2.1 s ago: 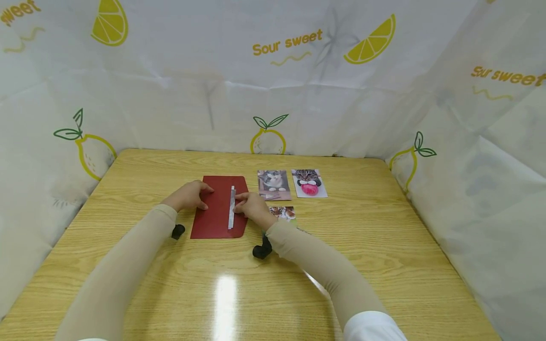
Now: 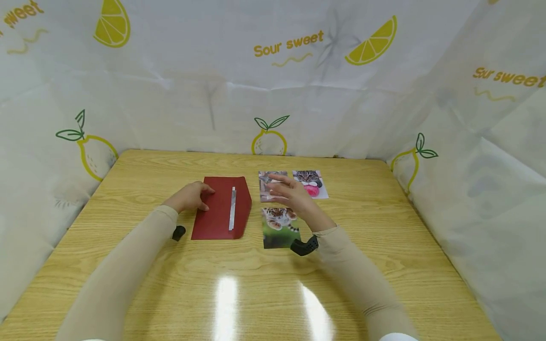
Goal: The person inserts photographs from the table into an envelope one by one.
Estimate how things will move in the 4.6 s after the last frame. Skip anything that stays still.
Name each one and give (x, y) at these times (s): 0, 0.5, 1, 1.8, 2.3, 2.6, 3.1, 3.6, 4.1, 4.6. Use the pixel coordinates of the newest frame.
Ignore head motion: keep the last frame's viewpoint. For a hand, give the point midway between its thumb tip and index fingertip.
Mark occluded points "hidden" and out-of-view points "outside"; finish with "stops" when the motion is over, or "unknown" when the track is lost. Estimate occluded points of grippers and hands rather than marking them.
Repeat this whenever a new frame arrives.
tiger cub photo with green background: (281, 227) (281, 227) (281, 227) (281, 227) (280, 227) (280, 226) (283, 224) (286, 219) (286, 206) (280, 194)
right hand: (276, 180) (294, 195) (300, 208) (299, 213) (299, 214) (299, 214) (302, 212) (307, 205) (310, 193) (307, 183)

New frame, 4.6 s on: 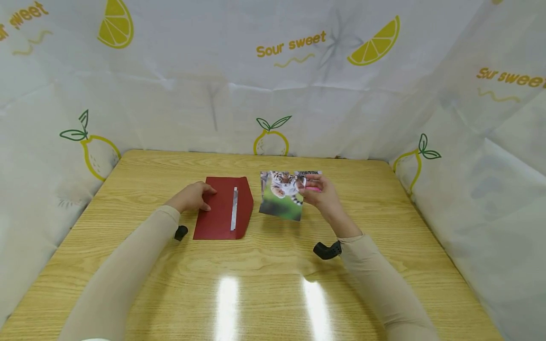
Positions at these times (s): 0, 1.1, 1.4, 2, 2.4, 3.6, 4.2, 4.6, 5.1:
tiger cub photo with green background: (283, 195) (255, 203) (254, 205) (252, 207) (251, 208) (248, 209) (246, 208) stops
right hand: (309, 184) (279, 190) (277, 191) (275, 192) (274, 193) (268, 195) (265, 195) (262, 197) (258, 198)

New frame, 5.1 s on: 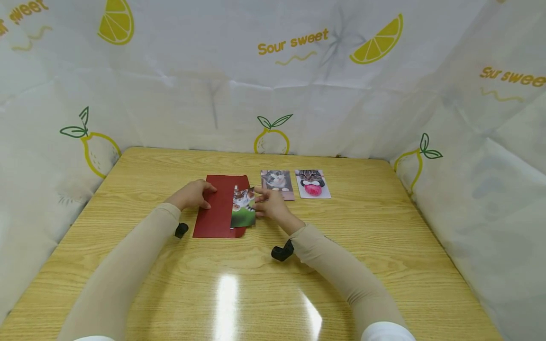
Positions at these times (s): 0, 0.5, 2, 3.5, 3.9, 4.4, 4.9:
right hand: (259, 197) (258, 198) (252, 198) (247, 202) (247, 200) (246, 200) (242, 201)

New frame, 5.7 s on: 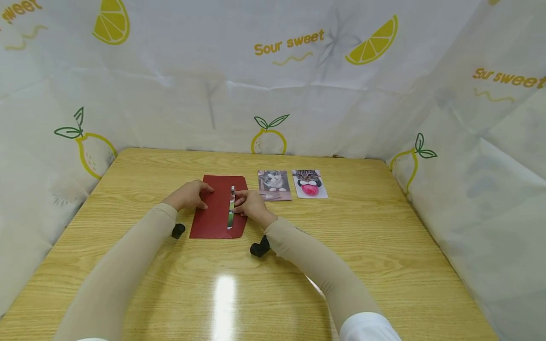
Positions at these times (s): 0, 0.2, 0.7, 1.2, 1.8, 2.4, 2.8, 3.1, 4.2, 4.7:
right hand: (238, 201) (238, 201) (238, 202) (241, 198) (279, 177) (329, 180) (336, 184) (332, 186) stops

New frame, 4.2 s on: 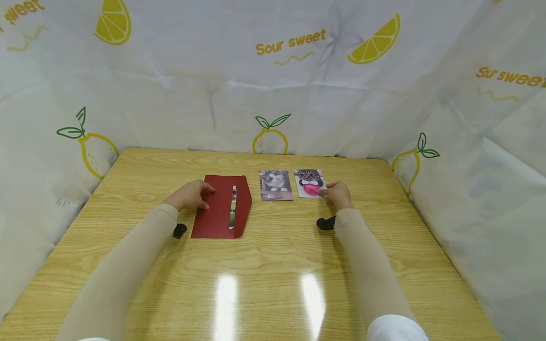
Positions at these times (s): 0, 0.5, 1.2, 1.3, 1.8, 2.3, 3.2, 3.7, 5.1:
photo of tabby cat with pink bubble gum: (311, 184) (312, 182) (315, 186) (315, 186) (315, 180) (302, 175) (274, 187) (259, 200) (247, 208)
right hand: (329, 191) (333, 188) (336, 189) (336, 190) (334, 188) (323, 186) (296, 199) (280, 210) (266, 218)

